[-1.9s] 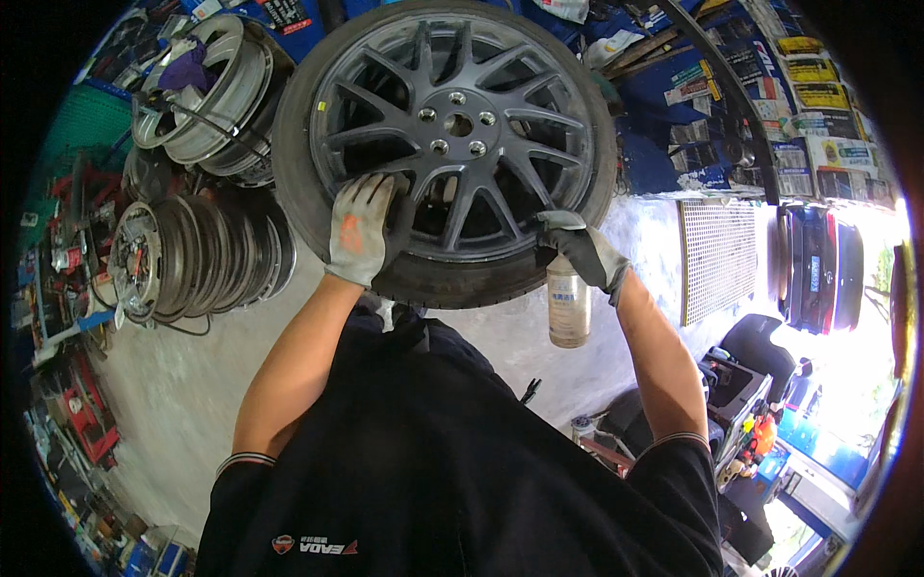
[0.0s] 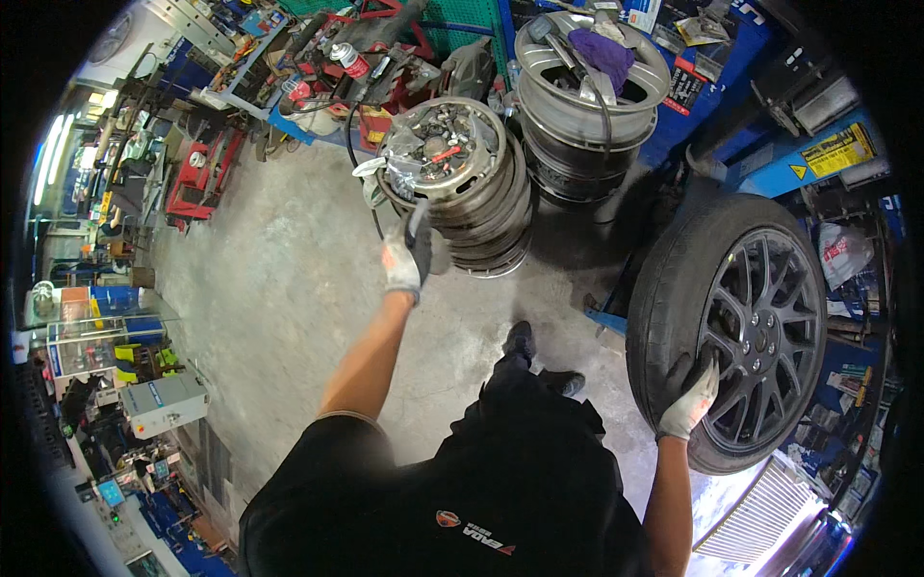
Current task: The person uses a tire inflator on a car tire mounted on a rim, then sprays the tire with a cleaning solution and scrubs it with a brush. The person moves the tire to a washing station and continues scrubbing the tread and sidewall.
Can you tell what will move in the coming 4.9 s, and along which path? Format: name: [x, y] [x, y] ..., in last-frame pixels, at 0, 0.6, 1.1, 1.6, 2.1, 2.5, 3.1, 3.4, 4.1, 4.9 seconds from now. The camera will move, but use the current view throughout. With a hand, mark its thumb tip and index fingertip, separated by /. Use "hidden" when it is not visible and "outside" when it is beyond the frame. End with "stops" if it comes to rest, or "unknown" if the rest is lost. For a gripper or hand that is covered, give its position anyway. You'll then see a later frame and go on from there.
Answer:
car tire on dark gray alloy rim: [726, 332] [724, 328] [737, 327] [753, 347] [756, 362] [753, 356] [752, 352] [752, 351] stops
translucent spray bottle: [435, 252] [415, 243] [404, 236] [421, 240] stops
left hand: [433, 231]/[425, 221] [426, 183]/[429, 177] [419, 164]/[415, 170] [601, 290]/[606, 295] [697, 356]/[706, 347] [690, 346]/[706, 330] [692, 348]/[705, 336] stops
right hand: [697, 372]/[714, 352] [692, 369]/[712, 358] [685, 381]/[704, 363] [670, 376]/[690, 353] [723, 440]/[738, 422] [742, 429]/[742, 416] [741, 428]/[738, 421] stops

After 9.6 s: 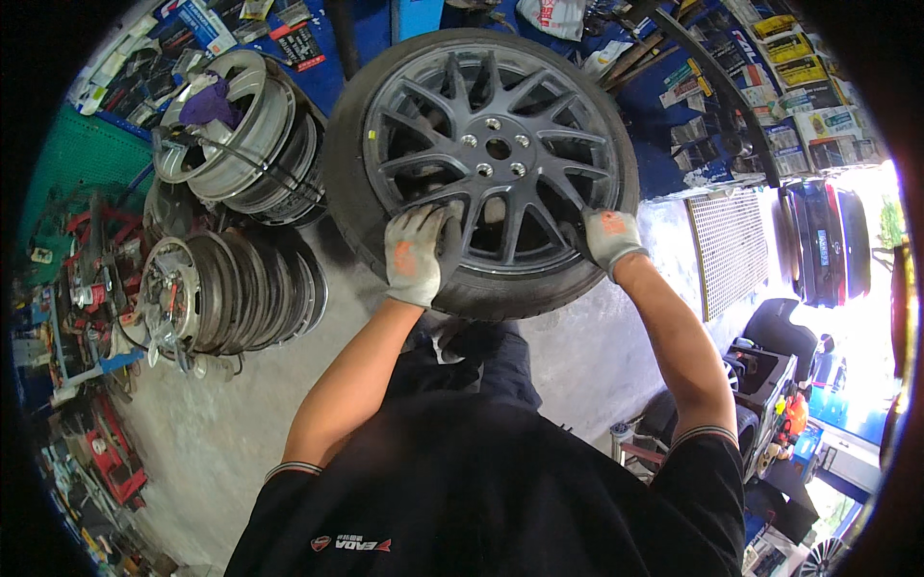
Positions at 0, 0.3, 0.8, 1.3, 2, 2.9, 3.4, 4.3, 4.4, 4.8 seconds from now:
car tire on dark gray alloy rim: [482, 172] [479, 171] [479, 171] [479, 170] [487, 171] [495, 168] [480, 173] [570, 192] [596, 227] [621, 348]
left hand: [437, 230]/[441, 208] [443, 230]/[447, 207] [445, 229]/[448, 207] [444, 228]/[449, 207] [425, 228]/[428, 206] [416, 233]/[414, 211] [318, 217]/[338, 207] [399, 238]/[422, 221] [458, 241]/[477, 229] [619, 299]/[612, 308]
right hand: [586, 223]/[590, 222] [589, 221]/[591, 216] [590, 219]/[592, 222] [588, 217]/[591, 219] [577, 223]/[580, 224] [564, 227]/[565, 228] [523, 238]/[523, 230] [602, 249]/[586, 250] [629, 289]/[614, 291] [644, 373]/[623, 369]

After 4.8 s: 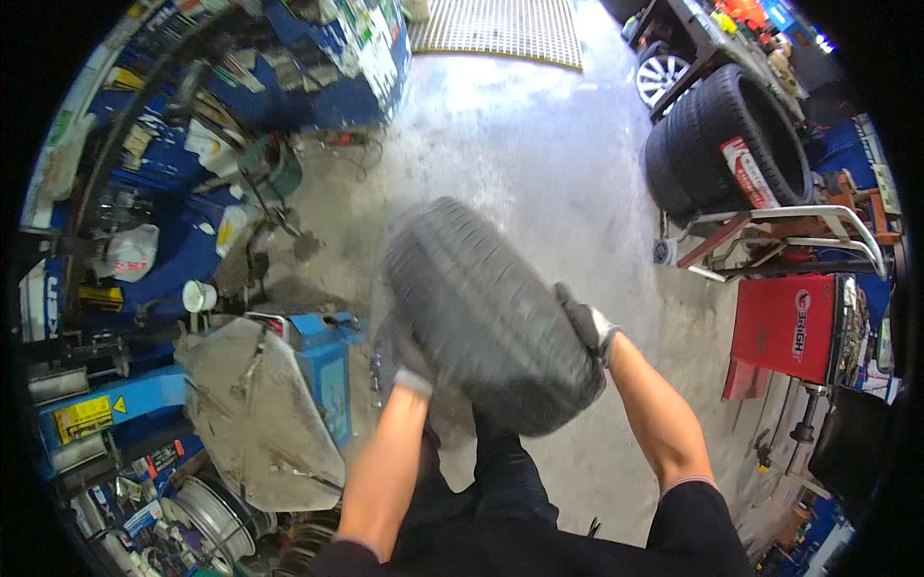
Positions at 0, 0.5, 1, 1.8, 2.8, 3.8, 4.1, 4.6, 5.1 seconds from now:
car tire on dark gray alloy rim: [491, 317] [576, 271] [550, 209] [538, 104] outside outside outside outside outside
left hand: [405, 314]/[433, 303] [554, 303]/[533, 294] [495, 206]/[489, 216] [512, 129]/[485, 131] outside outside outside outside outside
right hand: [551, 289]/[534, 308] [642, 260]/[629, 262] [598, 217]/[602, 205] [568, 118]/[590, 111] outside outside outside outside outside

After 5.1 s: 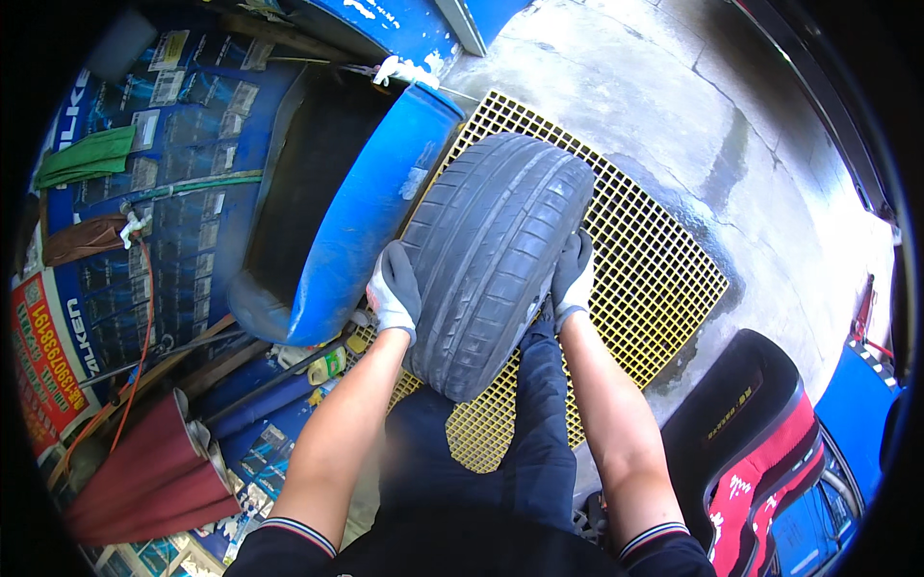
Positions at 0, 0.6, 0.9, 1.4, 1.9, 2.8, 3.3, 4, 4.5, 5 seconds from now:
car tire on dark gray alloy rim: [491, 263] [474, 251] [442, 255] [394, 229] [386, 213] [382, 216] [377, 223] [373, 227] [378, 225] [382, 224]
pliers with orange-red handles: hidden hidden [374, 82] [374, 82] [374, 82] [432, 129] [427, 184] [427, 164] [443, 165] [449, 151]
left hand: [396, 247]/[398, 247] [394, 242]/[392, 236] [388, 230]/[389, 225] [357, 223]/[341, 218] [338, 233]/[334, 229] [335, 235]/[333, 230] [335, 229]/[333, 228] [335, 225]/[332, 227] [337, 228]/[333, 228] [338, 233]/[335, 229]
right hand: [574, 237]/[577, 227] [545, 199]/[558, 181] [505, 201]/[516, 178] [410, 194]/[421, 168] [393, 65]/[394, 55] [391, 79]/[393, 89] [381, 162]/[394, 164] [403, 150]/[394, 149] [428, 156]/[419, 149] [441, 141]/[427, 133]

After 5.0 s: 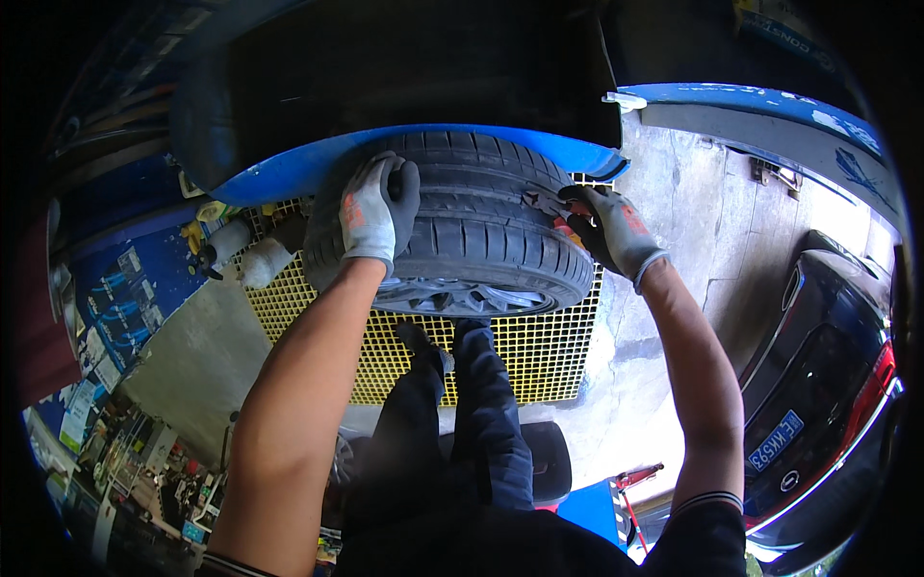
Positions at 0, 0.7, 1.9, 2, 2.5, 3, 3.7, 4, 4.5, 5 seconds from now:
pliers with orange-red handles: [560, 213] [558, 197] [550, 182] [575, 164] [639, 237] [624, 207] [623, 60] [611, 71] [606, 81] [603, 76]
right hand: [576, 222]/[573, 194] [584, 189]/[562, 167] [571, 164]/[556, 144] [581, 169]/[583, 142] [630, 223]/[622, 226] [613, 200]/[609, 204] [631, 67]/[626, 64] [628, 56]/[621, 58] [614, 75]/[627, 81] [627, 78]/[636, 82]

